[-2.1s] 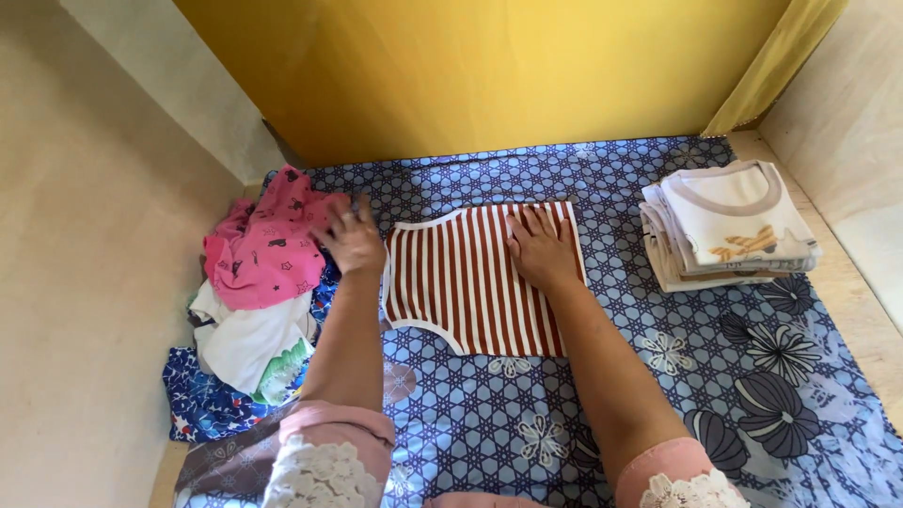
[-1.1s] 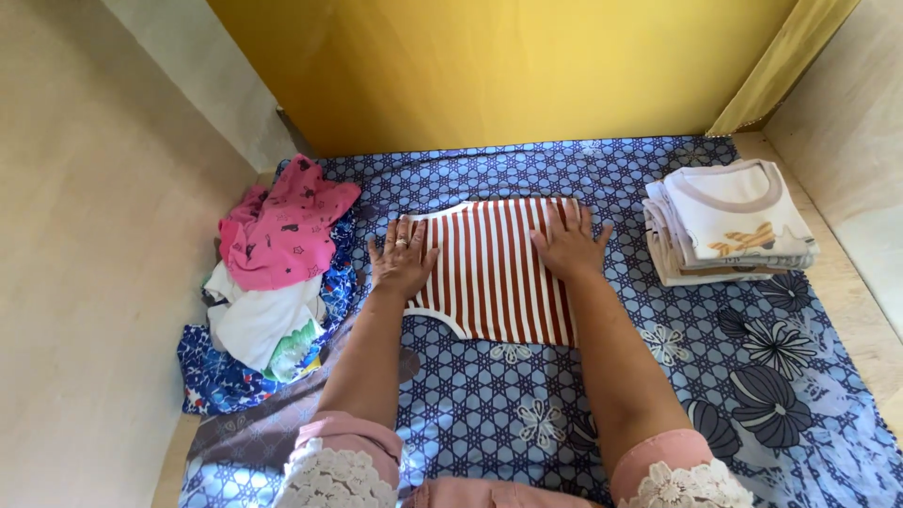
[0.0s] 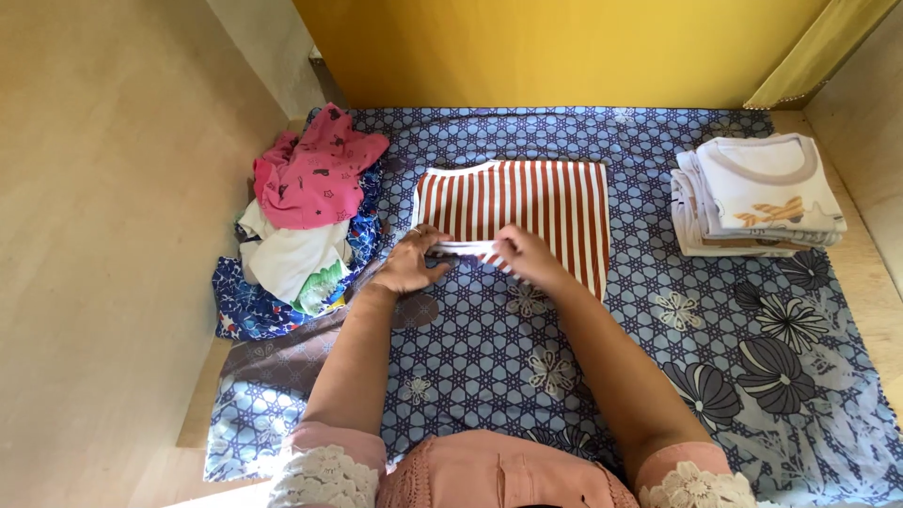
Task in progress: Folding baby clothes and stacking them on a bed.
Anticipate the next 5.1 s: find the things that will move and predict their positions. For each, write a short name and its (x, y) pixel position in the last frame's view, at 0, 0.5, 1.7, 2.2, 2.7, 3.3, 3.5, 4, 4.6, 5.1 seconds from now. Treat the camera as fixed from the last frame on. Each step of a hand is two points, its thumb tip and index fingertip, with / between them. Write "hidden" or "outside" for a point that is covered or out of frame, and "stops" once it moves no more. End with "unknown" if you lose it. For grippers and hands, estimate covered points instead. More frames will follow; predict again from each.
left hand: (444, 269)/(447, 242) (416, 238)/(426, 233) (526, 272)/(520, 232) (475, 207)/(464, 177) (464, 202)/(448, 173) (520, 249)/(517, 218) (519, 257)/(508, 221) (454, 246)/(432, 214) (500, 307)/(498, 280) (487, 281)/(489, 273)
right hand: (496, 249)/(495, 253) (493, 249)/(492, 251) (571, 227)/(593, 199) (527, 205)/(530, 180) (548, 197)/(562, 172) (521, 232)/(529, 206) (527, 238)/(537, 211) (562, 246)/(582, 217) (532, 271)/(536, 251) (555, 282)/(554, 278)

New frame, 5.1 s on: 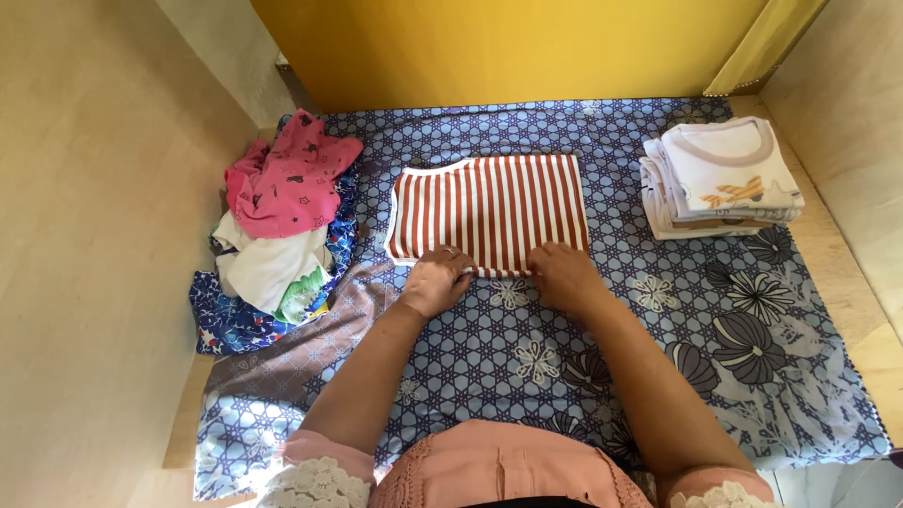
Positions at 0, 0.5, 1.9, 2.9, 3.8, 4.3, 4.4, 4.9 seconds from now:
red and white striped baby tank top: (488, 217) (489, 204) (487, 203) (487, 203) (487, 203) (490, 202) (487, 203) (475, 204)
left hand: (468, 276)/(469, 268) (470, 231)/(463, 230) (455, 245)/(444, 210) (470, 233)/(466, 202) (458, 241)/(429, 202) (403, 182)/(394, 164) (391, 176)/(393, 164) (388, 167)/(394, 154)
right hand: (535, 272)/(533, 268) (562, 222)/(569, 219) (502, 237)/(494, 213) (509, 236)/(517, 206) (543, 227)/(559, 196) (583, 171)/(584, 153) (570, 162)/(567, 145) (533, 158)/(530, 139)

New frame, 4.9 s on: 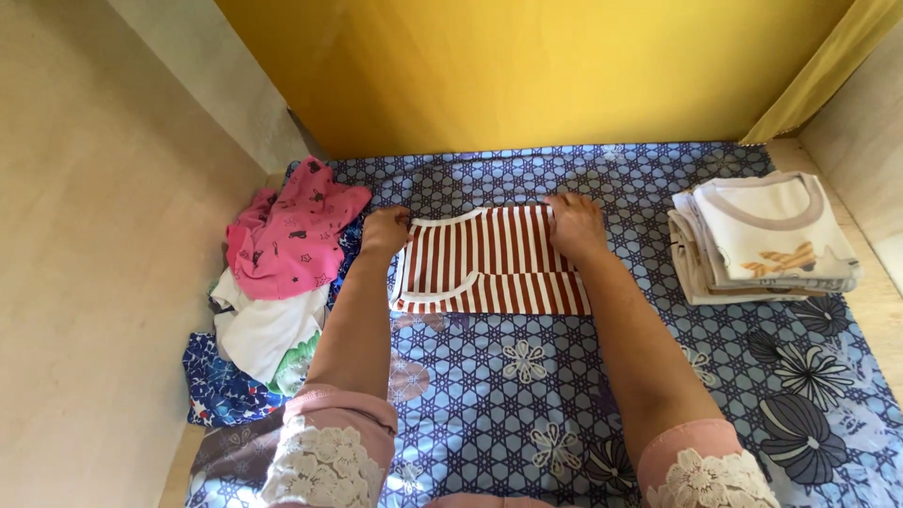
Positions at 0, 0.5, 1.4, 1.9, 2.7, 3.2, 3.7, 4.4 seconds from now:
red and white striped baby tank top: (491, 262) (493, 269) (499, 273) stops
left hand: (401, 226)/(407, 211) (412, 235)/(417, 227) (487, 262)/(495, 254) (482, 262)/(482, 257) (509, 270)/(509, 243) (509, 275)/(504, 245) (504, 277)/(499, 245) (453, 262)/(429, 230)
right hand: (551, 217)/(547, 198) (559, 222)/(556, 215) (561, 260)/(564, 252) (562, 264)/(565, 255) (533, 269)/(529, 242) (539, 268)/(562, 236) (510, 282)/(515, 249) (511, 284)/(515, 251)

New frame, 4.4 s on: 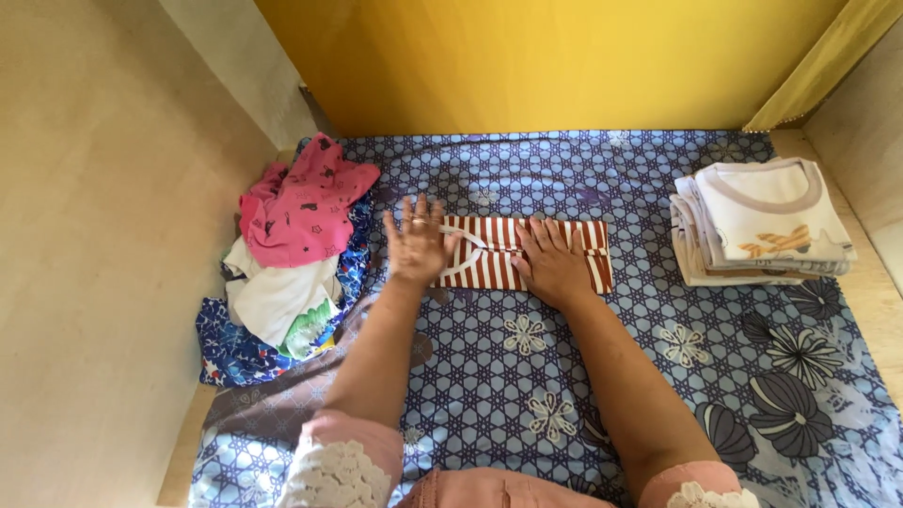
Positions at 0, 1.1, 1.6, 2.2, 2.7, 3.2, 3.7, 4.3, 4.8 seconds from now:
red and white striped baby tank top: (502, 254) (502, 254) (502, 254) (505, 248) (504, 250) (504, 249) (493, 248) (460, 237) (445, 241)
left hand: (460, 233)/(437, 201) (509, 257)/(498, 220) (507, 255)/(497, 219) (507, 253)/(497, 219) (507, 253)/(496, 219) (507, 252)/(496, 217) (544, 218)/(539, 208) (445, 224)/(455, 219) (410, 236)/(409, 215)
right hand: (515, 257)/(521, 226) (550, 246)/(569, 219) (598, 220)/(607, 216) (593, 223)/(604, 214) (591, 228)/(602, 204) (581, 237)/(590, 203) (556, 216)/(558, 185) (516, 224)/(506, 199) (463, 277)/(457, 245)

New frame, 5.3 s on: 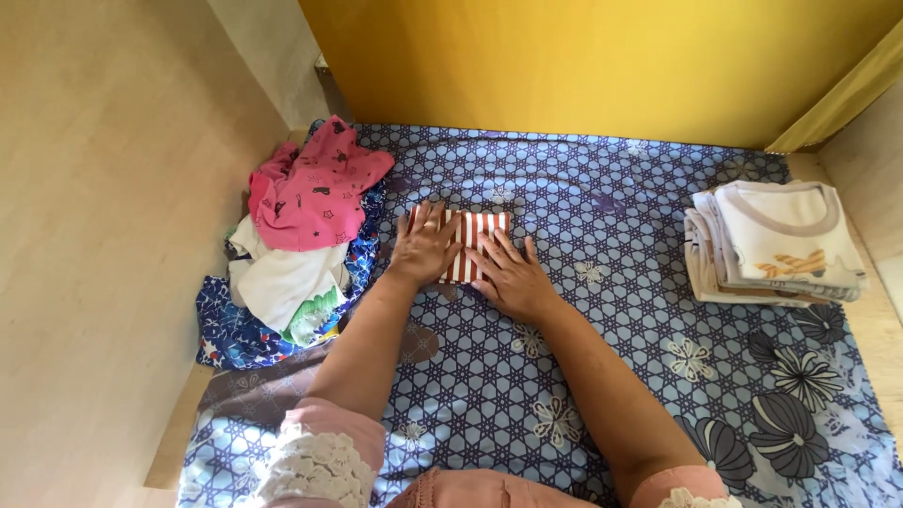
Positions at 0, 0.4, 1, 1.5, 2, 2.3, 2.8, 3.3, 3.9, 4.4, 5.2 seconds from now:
red and white striped baby tank top: (457, 246) (457, 246) (457, 246) (463, 243) (505, 244) (533, 249) (537, 249) (537, 249) (537, 249) (537, 249) (540, 241)
left hand: (461, 240)/(459, 209) (460, 242)/(456, 208) (460, 240)/(453, 207) (458, 240)/(449, 205) (413, 206)/(409, 186) (464, 210)/(457, 204) (521, 250)/(522, 218) (526, 257)/(517, 212) (449, 200)/(459, 189) stops
right hand: (474, 281)/(470, 251) (480, 252)/(487, 222) (511, 234)/(526, 221) (491, 226)/(510, 219) (548, 232)/(549, 211) (580, 237)/(584, 213) (532, 247)/(540, 218) (538, 248)/(549, 218) (534, 247)/(545, 218) (493, 282)/(497, 265) (529, 232)/(524, 228)

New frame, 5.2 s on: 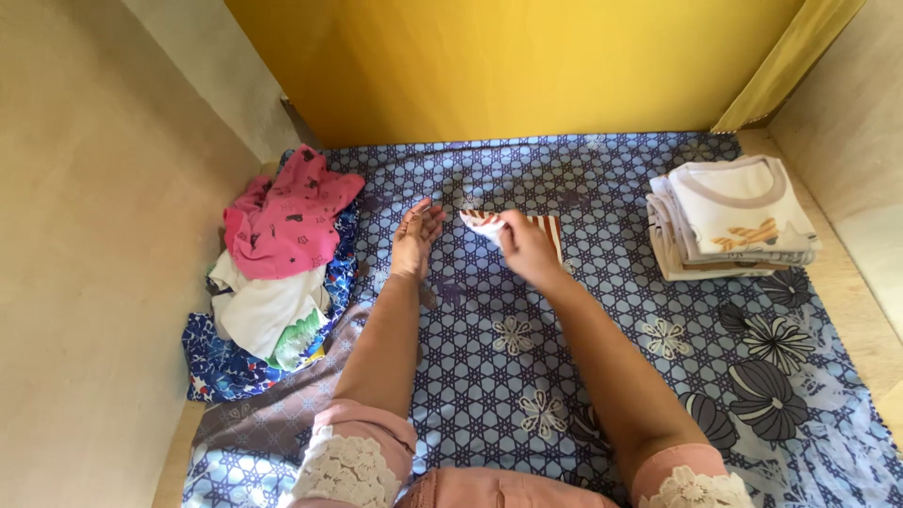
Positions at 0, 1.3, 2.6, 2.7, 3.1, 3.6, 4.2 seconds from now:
red and white striped baby tank top: (514, 237) (521, 274) (515, 257) (515, 257) (519, 263) (521, 268) (524, 269)
left hand: (417, 211)/(428, 201) (488, 243)/(484, 220) (511, 256)/(501, 224) (511, 259)/(500, 225) (474, 233)/(473, 211) (483, 234)/(482, 220) (487, 231)/(477, 214)
right hand: (502, 230)/(497, 227) (542, 232)/(544, 214) (511, 242)/(515, 214) (516, 239)/(517, 211) (556, 222)/(553, 204) (545, 234)/(552, 218) (550, 225)/(556, 201)

